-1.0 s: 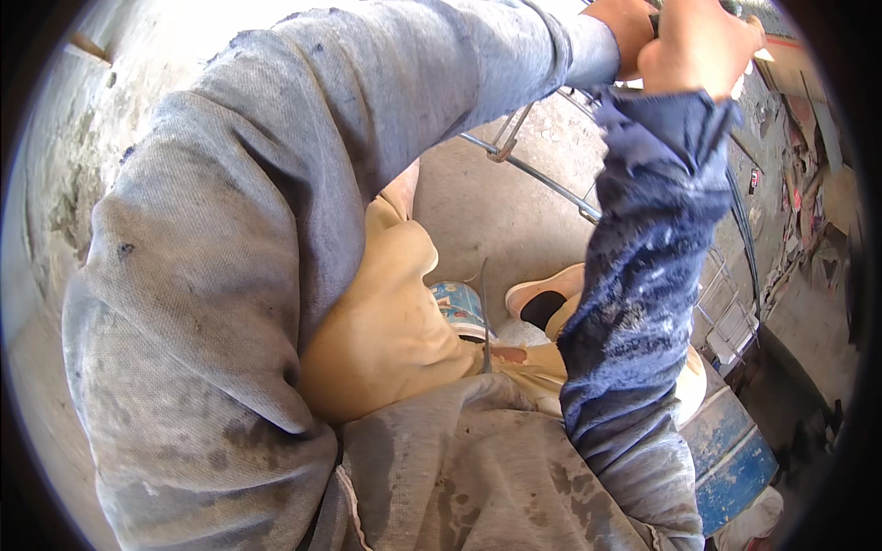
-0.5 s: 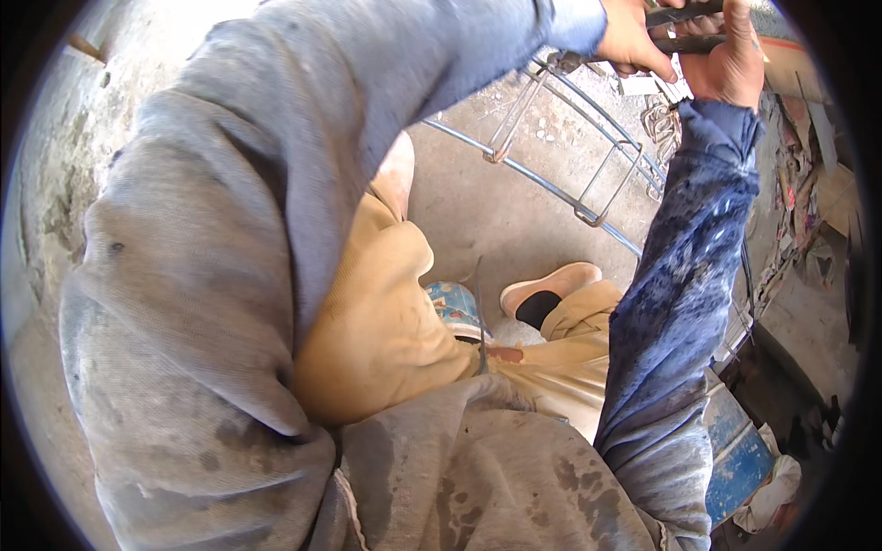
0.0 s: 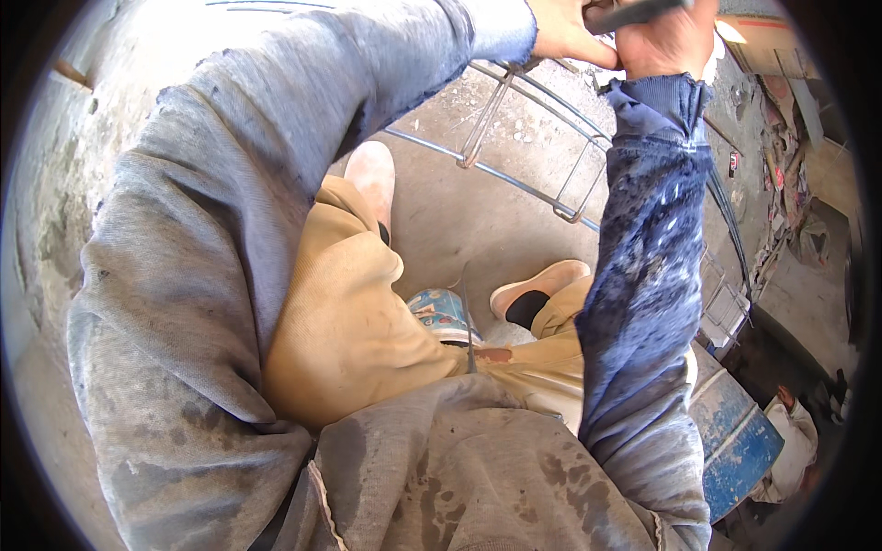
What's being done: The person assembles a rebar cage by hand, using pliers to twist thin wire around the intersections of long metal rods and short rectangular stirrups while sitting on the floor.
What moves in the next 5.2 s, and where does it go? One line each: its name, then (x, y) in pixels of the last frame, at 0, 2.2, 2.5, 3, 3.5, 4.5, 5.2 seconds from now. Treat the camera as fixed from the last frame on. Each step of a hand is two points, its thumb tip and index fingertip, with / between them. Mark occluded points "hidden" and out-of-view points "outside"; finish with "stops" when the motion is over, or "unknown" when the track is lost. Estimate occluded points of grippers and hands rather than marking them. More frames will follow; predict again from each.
long-handled metal pliers: (631, 15) (674, 225) (669, 224) (665, 229) (662, 223) (674, 230) (616, 337)

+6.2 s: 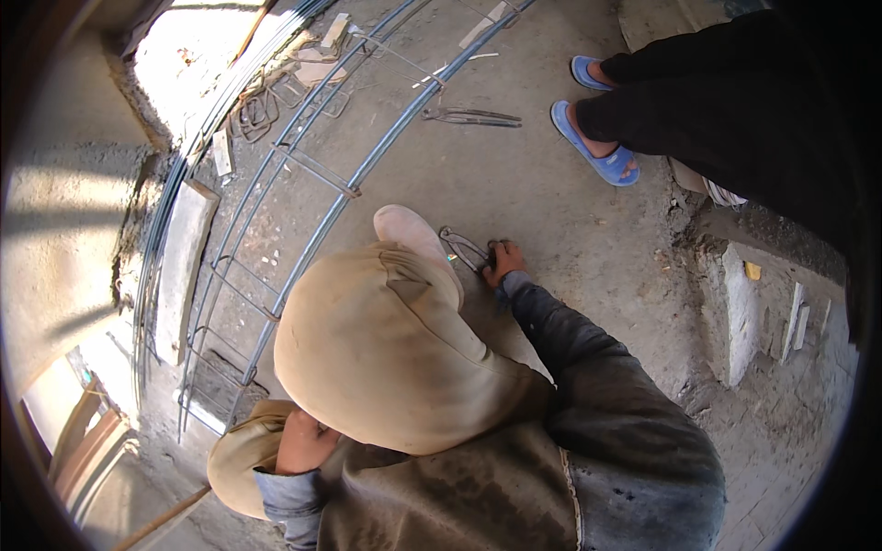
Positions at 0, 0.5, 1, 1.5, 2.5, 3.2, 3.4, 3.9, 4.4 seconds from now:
short piece of thin tie wire: hidden hidden hidden (79, 343) (115, 403) (111, 400) (102, 397) (113, 378) (117, 361)
left hand: (340, 421)/(340, 403) (342, 418)/(342, 397) (338, 407)/(335, 384) (73, 425)/(34, 385) (92, 403)/(85, 371) (108, 407)/(82, 391) (102, 414)/(76, 382) (112, 388)/(83, 356) (104, 378)/(102, 344)
right hand: (487, 269)/(493, 243) (530, 164)/(533, 158) (533, 163)/(533, 164) (86, 342)/(73, 338) (122, 382)/(106, 398) (121, 392)/(111, 392) (120, 393)/(108, 394) (114, 360)/(102, 373) (123, 348)/(111, 360)

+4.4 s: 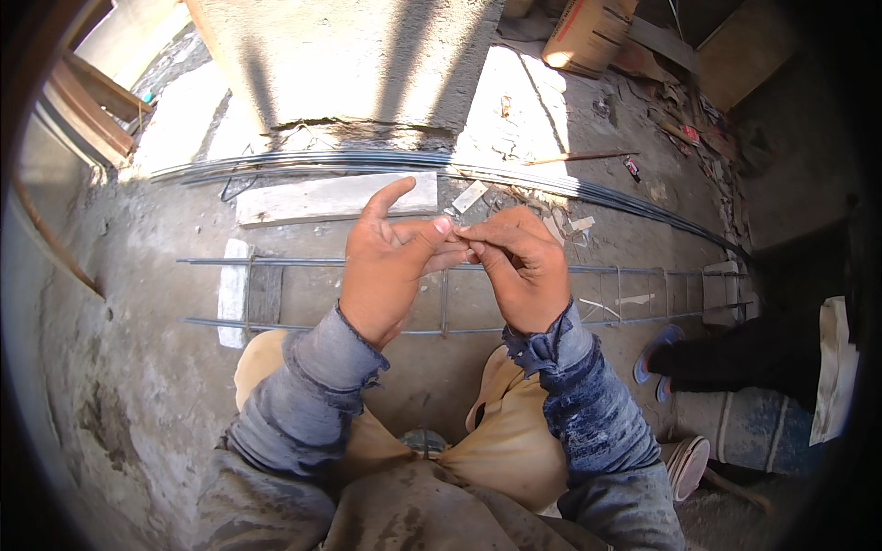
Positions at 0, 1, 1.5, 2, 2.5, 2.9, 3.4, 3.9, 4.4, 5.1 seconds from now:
short piece of thin tie wire: (455, 231) (448, 256) (490, 245) (483, 245) (501, 225) (522, 222) (487, 228) (481, 237) (476, 249) (472, 251)
left hand: (443, 219)/(416, 187) (437, 248)/(448, 198) (419, 213)/(419, 180) (403, 194)/(406, 175) (391, 190)/(392, 169) (450, 231)/(456, 212) (466, 239)/(466, 213) (464, 247)/(465, 215) (464, 261)/(460, 219) (464, 266)/(474, 230)
right hand: (483, 244)/(469, 231) (456, 261)/(457, 255) (498, 246)/(495, 242) (490, 249)/(477, 244) (524, 225)/(507, 222) (550, 214)/(522, 198) (491, 250)/(506, 222) (490, 241)/(498, 218) (485, 255)/(477, 244) (491, 258)/(477, 251)

